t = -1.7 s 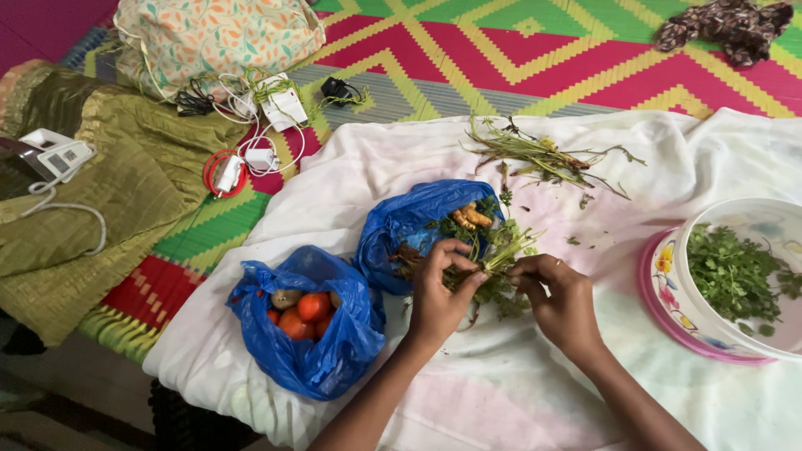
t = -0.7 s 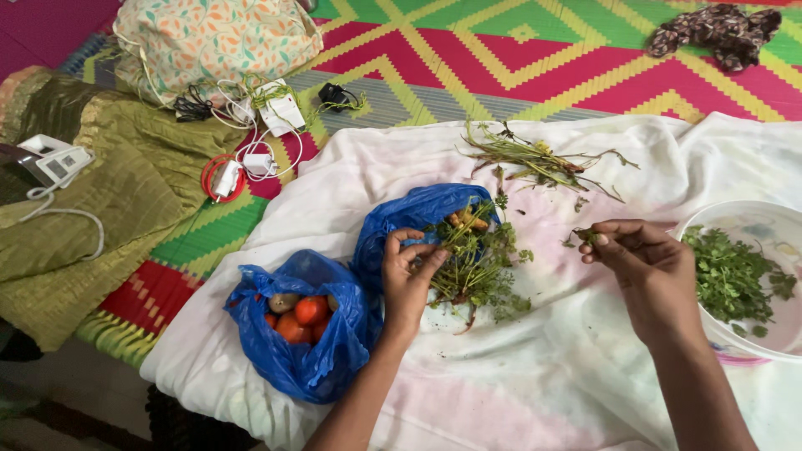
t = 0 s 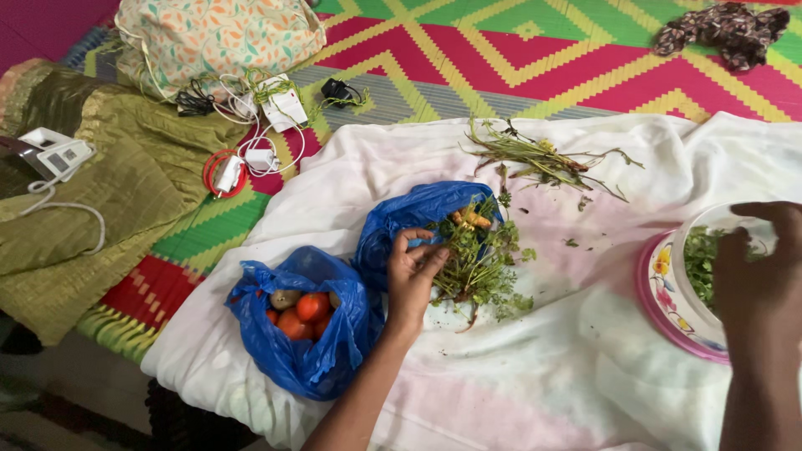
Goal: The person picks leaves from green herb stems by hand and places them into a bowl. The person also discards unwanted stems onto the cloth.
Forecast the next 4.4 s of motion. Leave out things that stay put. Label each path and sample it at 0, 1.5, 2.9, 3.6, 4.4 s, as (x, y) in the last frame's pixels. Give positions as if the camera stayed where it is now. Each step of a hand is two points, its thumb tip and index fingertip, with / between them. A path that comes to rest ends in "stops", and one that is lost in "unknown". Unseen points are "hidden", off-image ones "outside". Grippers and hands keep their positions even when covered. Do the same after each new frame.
green herb sprig: (464, 241) (496, 258) (476, 250) (465, 235) (559, 166)
left hand: (447, 251)/(432, 236) (471, 267)/(457, 250) (451, 259)/(435, 238) (450, 254)/(435, 238) (546, 177)/(546, 168)
right hand: (742, 239)/(741, 232) (520, 291)/(507, 281) (515, 282)/(507, 268) (722, 241)/(725, 238) (724, 238)/(719, 233)

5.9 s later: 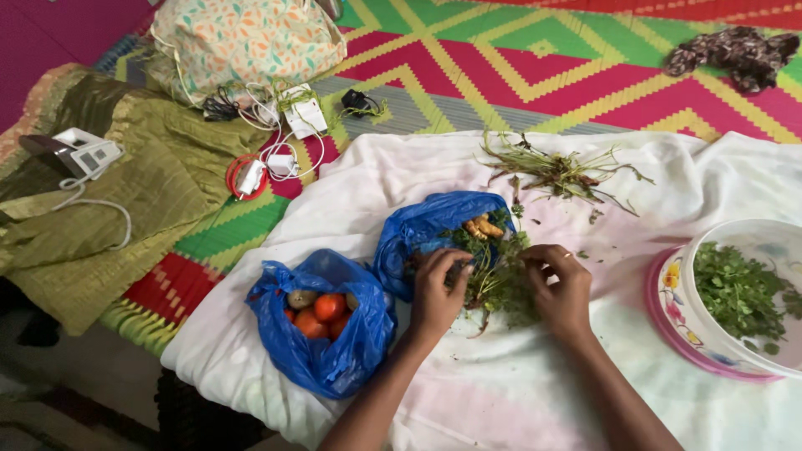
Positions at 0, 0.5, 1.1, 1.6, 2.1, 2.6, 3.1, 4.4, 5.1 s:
green herb sprig: (491, 269) (500, 264) (488, 247) (498, 257) (499, 259) (499, 265) (497, 266) (501, 266) (493, 257)
left hand: (468, 269)/(466, 259) (487, 286)/(475, 278) (463, 262)/(460, 258) (471, 270)/(463, 265) (478, 272)/(470, 270) (479, 273)/(471, 271) (478, 274)/(471, 270) (481, 276)/(474, 274) (473, 269)/(466, 266)
right hand: (532, 265)/(524, 256) (561, 250)/(556, 245) (545, 257)/(541, 251) (531, 263)/(533, 257) (519, 268)/(528, 248) (530, 261)/(532, 258) (518, 268)/(520, 256) (525, 266)/(526, 263) (612, 233)/(606, 227)

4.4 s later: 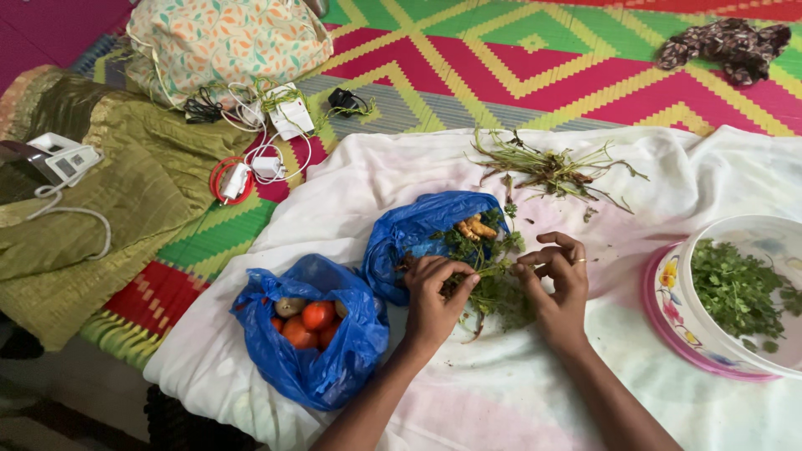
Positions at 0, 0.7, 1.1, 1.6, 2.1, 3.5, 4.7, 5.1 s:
right hand: (523, 268)/(524, 264) (611, 232)/(605, 226) (595, 232)/(610, 222) (567, 243)/(573, 228) (535, 261)/(537, 251) (521, 273)/(515, 268) (506, 287)/(500, 271) (506, 298)/(491, 277)

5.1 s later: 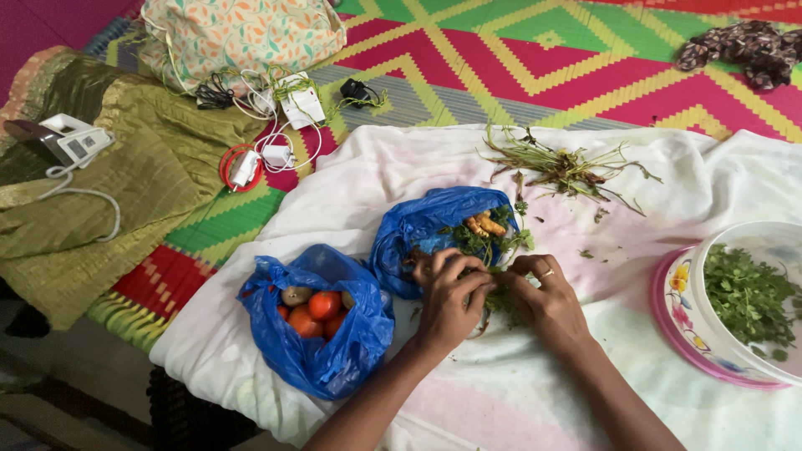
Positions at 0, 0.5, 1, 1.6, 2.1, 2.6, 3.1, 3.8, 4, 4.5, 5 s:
green herb sprig: (499, 276) (502, 278) (499, 269) (497, 272) (490, 273) (490, 266) (495, 273) (486, 268) (491, 271) (490, 261) (495, 265)
left hand: (487, 285)/(488, 282) (487, 294)/(491, 289) (484, 272)/(477, 270) (479, 269)/(472, 268) (474, 267)/(467, 264) (470, 266)/(466, 262) (479, 269)/(472, 266) (466, 259)/(459, 260) (465, 259)/(459, 257) (473, 264)/(463, 260) (478, 269)/(467, 261)
right hand: (514, 295)/(500, 273) (523, 299)/(501, 280) (687, 243)/(685, 238) (801, 261)/(796, 258) (788, 259)/(779, 266) (555, 275)/(557, 262) (508, 281)/(506, 275) (521, 278)/(519, 267) (513, 291)/(508, 278) (544, 285)/(536, 270) (542, 268)/(537, 255)

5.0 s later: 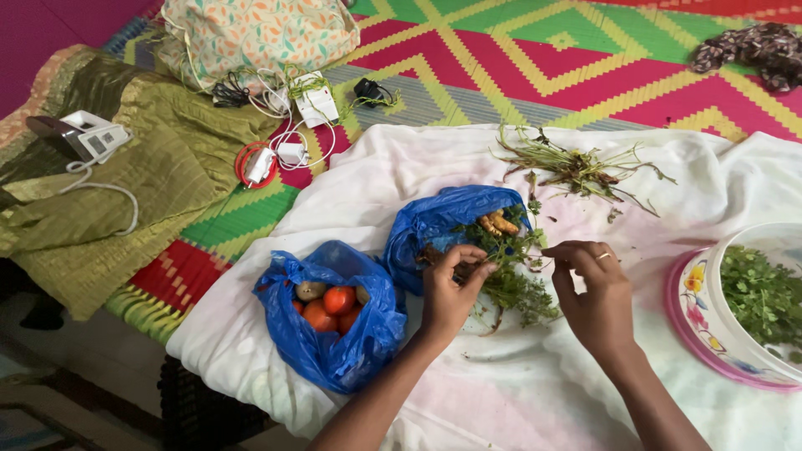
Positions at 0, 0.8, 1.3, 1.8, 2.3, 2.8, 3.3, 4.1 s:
green herb sprig: (509, 261) (493, 245) (490, 244) (504, 255) stops
left hand: (491, 264)/(481, 256) (472, 251)/(461, 245) (471, 250)/(460, 243) (488, 263)/(477, 251) stops
right hand: (556, 264)/(551, 250) (529, 286)/(516, 268) (546, 265)/(547, 248) (540, 263)/(539, 246) (550, 255)/(550, 236) (578, 248)/(577, 238) (547, 261)/(552, 238) (569, 254)/(596, 210)

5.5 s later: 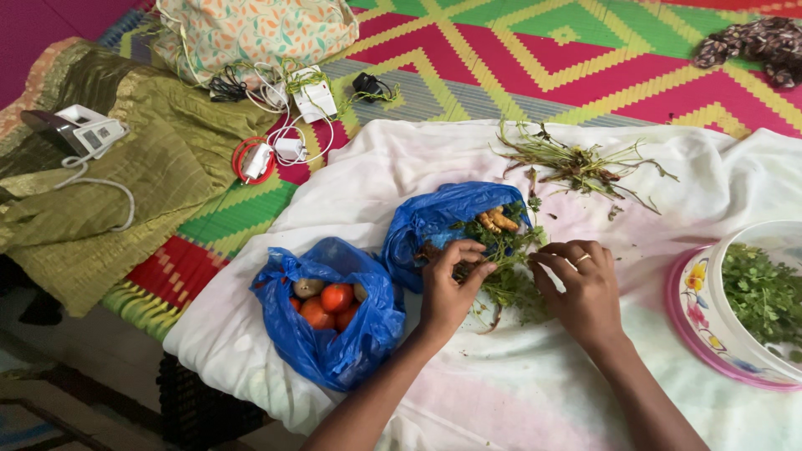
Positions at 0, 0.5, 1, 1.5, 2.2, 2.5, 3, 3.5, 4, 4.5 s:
green herb sprig: (511, 262) (515, 267) (514, 261) (511, 270) (513, 269) (514, 270) (512, 273) stops
left hand: (493, 265)/(480, 248) (498, 270)/(486, 254) (495, 268)/(480, 252) (501, 273)/(487, 255) (503, 278)/(491, 259) (504, 280)/(502, 273) (504, 278)/(499, 272) (493, 271)/(493, 266) stops
right hand: (537, 268)/(534, 254) (541, 271)/(537, 258) (558, 258)/(547, 247) (526, 283)/(524, 267) (560, 259)/(549, 249) (540, 274)/(527, 256) (526, 283)/(520, 268) (558, 256)/(555, 247) (529, 280)/(528, 262) (535, 278)/(532, 272)

